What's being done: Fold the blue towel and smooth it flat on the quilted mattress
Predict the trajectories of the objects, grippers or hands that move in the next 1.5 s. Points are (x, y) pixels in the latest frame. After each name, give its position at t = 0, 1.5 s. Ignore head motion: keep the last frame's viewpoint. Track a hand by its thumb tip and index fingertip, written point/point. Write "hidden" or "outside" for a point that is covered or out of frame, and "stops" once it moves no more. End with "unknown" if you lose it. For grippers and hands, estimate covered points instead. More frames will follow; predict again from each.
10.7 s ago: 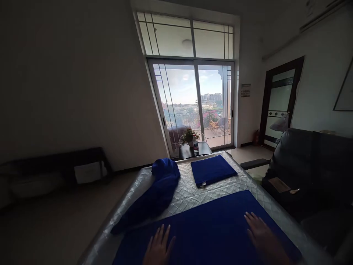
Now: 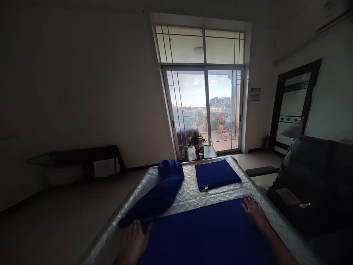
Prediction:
left hand: (152, 226)/(148, 221) (176, 222)/(175, 213)
right hand: (243, 205)/(243, 196) (217, 213)/(218, 202)

